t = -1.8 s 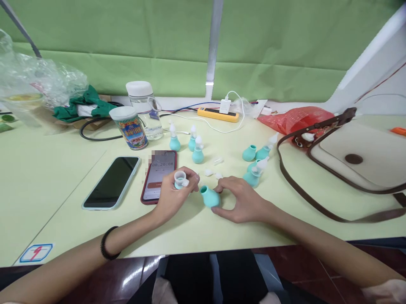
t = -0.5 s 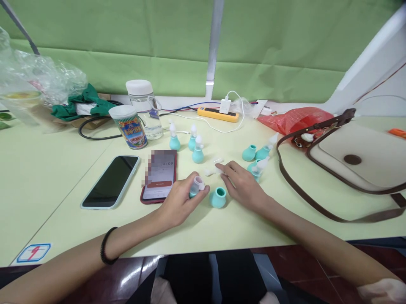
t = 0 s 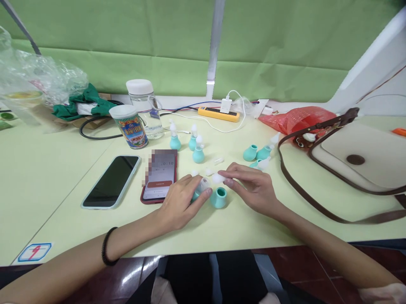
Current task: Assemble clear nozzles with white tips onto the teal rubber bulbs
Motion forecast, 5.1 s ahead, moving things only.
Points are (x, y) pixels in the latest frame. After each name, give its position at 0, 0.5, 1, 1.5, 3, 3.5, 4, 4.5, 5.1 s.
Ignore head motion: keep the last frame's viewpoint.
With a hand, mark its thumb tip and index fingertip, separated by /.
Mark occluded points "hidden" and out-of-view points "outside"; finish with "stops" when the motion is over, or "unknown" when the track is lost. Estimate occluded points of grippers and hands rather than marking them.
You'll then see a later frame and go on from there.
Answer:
teal rubber bulb with clear nozzle: (197, 193) (197, 196) (198, 197) (200, 199) (190, 156) stops
teal rubber bulb: (219, 198) (219, 198) (219, 198) (219, 198) (219, 198) (218, 197) (227, 180) stops
clear plastic nozzle: hidden hidden hidden hidden (184, 190) (184, 190) hidden hidden (207, 208)
white nozzle tip: (217, 178) (217, 186) (217, 189) (218, 192) (187, 145) stops
left hand: (209, 191)/(203, 194) (213, 195)/(204, 194) (210, 195)/(199, 193) (212, 196)/(199, 194) (190, 151)/(185, 153) (187, 152)/(185, 144) (194, 170)/(190, 164) (190, 190)/(191, 189) (202, 183)/(202, 184)
right hand: (226, 183)/(217, 174) (226, 187)/(218, 181) (227, 190)/(216, 188) (225, 196)/(217, 190) (226, 179)/(216, 179) (215, 205)/(210, 184) (223, 182)/(221, 163) (220, 192)/(217, 179) (212, 214)/(211, 207)

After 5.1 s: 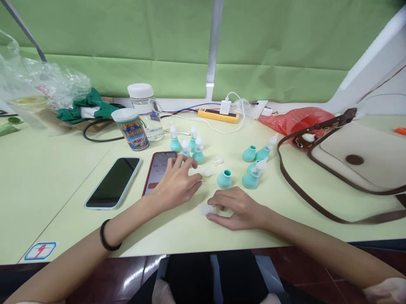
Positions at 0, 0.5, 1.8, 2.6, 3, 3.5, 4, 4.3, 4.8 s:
clear plastic nozzle: (207, 209) (208, 210) (215, 196) (216, 195) (213, 197) (213, 199) (211, 203) (213, 199) (224, 188)
left hand: (201, 184)/(201, 184) (196, 182)/(193, 184) (211, 197)/(215, 191) (211, 199)/(222, 193) (215, 206)/(224, 189) (213, 206)/(221, 189) (212, 208)/(220, 198) (215, 204)/(220, 189) (218, 205)/(222, 175)
right hand: (211, 214)/(210, 207) (211, 216)/(212, 209) (212, 203)/(214, 196) (215, 202)/(218, 194) (216, 204)/(218, 193) (217, 204)/(220, 195) (215, 208)/(216, 202) (215, 204)/(218, 196) (228, 191)/(231, 187)

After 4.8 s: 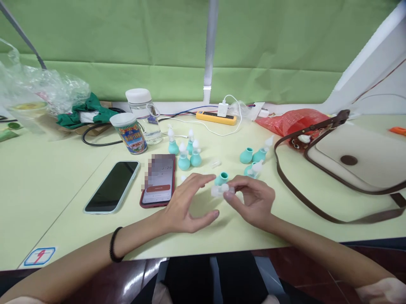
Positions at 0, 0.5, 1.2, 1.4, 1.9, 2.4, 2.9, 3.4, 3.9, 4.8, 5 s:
teal rubber bulb: (221, 179) (221, 182) (194, 198) (195, 200) (194, 198) (196, 201) (186, 183) (189, 193) (189, 196) (192, 197) (191, 182)
clear plastic nozzle: (220, 191) (230, 171) (215, 194) (213, 197) (211, 200) (211, 203) (204, 175) (208, 187) (208, 193) (212, 193) (203, 170)
white nozzle tip: (206, 176) (206, 176) (206, 176) (206, 176) (206, 176) (206, 176) (214, 177) (223, 178) (220, 189) (222, 189) (211, 161)
left hand: (216, 207)/(218, 178) (224, 188)/(220, 180) (210, 205)/(209, 193) (209, 206)/(210, 196) (212, 210)/(211, 200) (210, 216)/(208, 204) (202, 185)/(200, 188) (208, 196)/(208, 190) (208, 202)/(208, 199) (212, 201)/(212, 197) (202, 177)/(205, 178)
right hand: (224, 194)/(228, 190) (234, 178)/(232, 170) (219, 202)/(213, 193) (219, 203)/(211, 196) (221, 204)/(210, 200) (219, 210)/(209, 205) (212, 192)/(202, 183) (227, 178)/(221, 174) (224, 197)/(223, 187) (224, 196)/(225, 188) (222, 186)/(220, 172)

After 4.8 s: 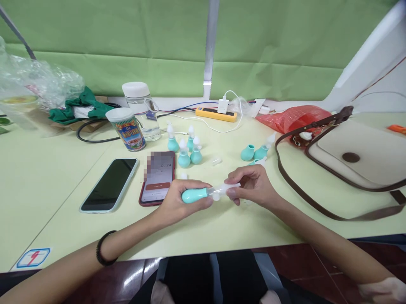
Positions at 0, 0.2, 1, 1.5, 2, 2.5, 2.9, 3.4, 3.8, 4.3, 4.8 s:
teal rubber bulb: (193, 195) (192, 180) (195, 169) stops
clear plastic nozzle: (214, 192) (205, 168) (194, 160) stops
clear plastic nozzle: hidden hidden hidden hidden hidden (220, 197) (212, 189) (210, 186) (213, 190) (214, 193) (219, 186)
white nozzle tip: (225, 187) (213, 158) (194, 152) stops
left hand: (214, 200)/(214, 195) (204, 174)/(207, 176) (196, 167)/(194, 150) (196, 168)/(194, 149) (243, 219)/(254, 207) (218, 202)/(227, 199) (218, 195)/(211, 180) (213, 188)/(213, 178) (218, 193)/(216, 180) (221, 197)/(220, 185) (220, 191)/(212, 177)
right hand: (227, 194)/(228, 187) (225, 184)/(222, 170) (208, 208)/(199, 191) (209, 204)/(204, 197) (234, 172)/(227, 169) (228, 179)/(223, 175) (221, 185)/(217, 181) (219, 190)/(214, 187) (220, 194)/(222, 190) (218, 196)/(210, 201) (222, 188)/(210, 184)

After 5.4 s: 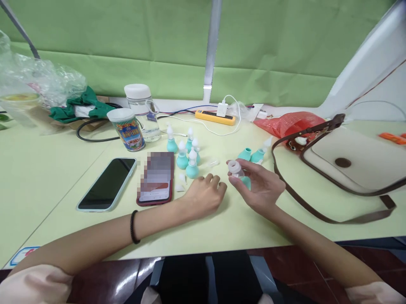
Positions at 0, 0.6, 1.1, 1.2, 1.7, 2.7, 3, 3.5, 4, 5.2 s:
teal rubber bulb: (245, 155) (245, 155) (246, 155) (243, 149) (207, 203) (205, 204) (206, 205) (207, 205) (217, 184) (227, 197)
clear plastic nozzle: (235, 169) (318, 152) (283, 154) (282, 155) (228, 194) (216, 198) (216, 200) (217, 201) (233, 171) (212, 190)
white nozzle tip: (180, 188) (180, 188) (180, 188) (180, 188) (180, 188) (180, 188) (180, 188) (180, 188) hidden (204, 182)
left hand: (218, 191)/(218, 189) (234, 163)/(247, 151) (250, 154)/(248, 151) (249, 150)/(246, 146) (216, 209)/(216, 196) (215, 207)/(213, 201) (215, 207)/(213, 201) (217, 209)/(214, 199) (202, 194)/(206, 181) (200, 181)/(201, 172)
right hand: (231, 181)/(238, 162) (319, 156)/(326, 149) (286, 158)/(291, 148) (283, 159)/(288, 149) (227, 189)/(227, 191) (213, 187)/(222, 196) (212, 188)/(220, 198) (211, 190)/(214, 194) (225, 177)/(226, 175) (213, 197)/(212, 190)

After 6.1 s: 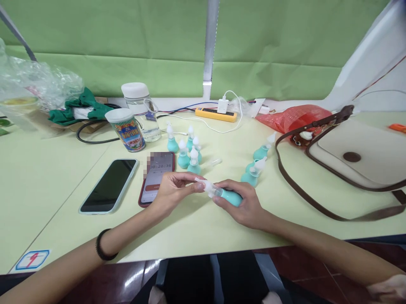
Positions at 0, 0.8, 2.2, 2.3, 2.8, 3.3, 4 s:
teal rubber bulb: (232, 198) (230, 132) (208, 145) stops
teal rubber bulb: (249, 168) (249, 168) (249, 168) (249, 168) (250, 130) (197, 195) (192, 195)
clear plastic nozzle: (216, 192) (218, 118) (209, 136) stops
white nozzle tip: (208, 187) (211, 109) (210, 130) stops
left hand: (204, 186)/(204, 181) (215, 111)/(212, 109) (246, 155)/(266, 151) (247, 157)/(265, 156) (250, 137)/(252, 133) (198, 197)/(204, 192) unknown
right hand: (215, 199)/(215, 191) (214, 207)/(211, 186) (210, 217)/(210, 224) (210, 216)/(210, 223) (212, 201)/(210, 204) (205, 195)/(201, 190) (204, 188)/(203, 190)

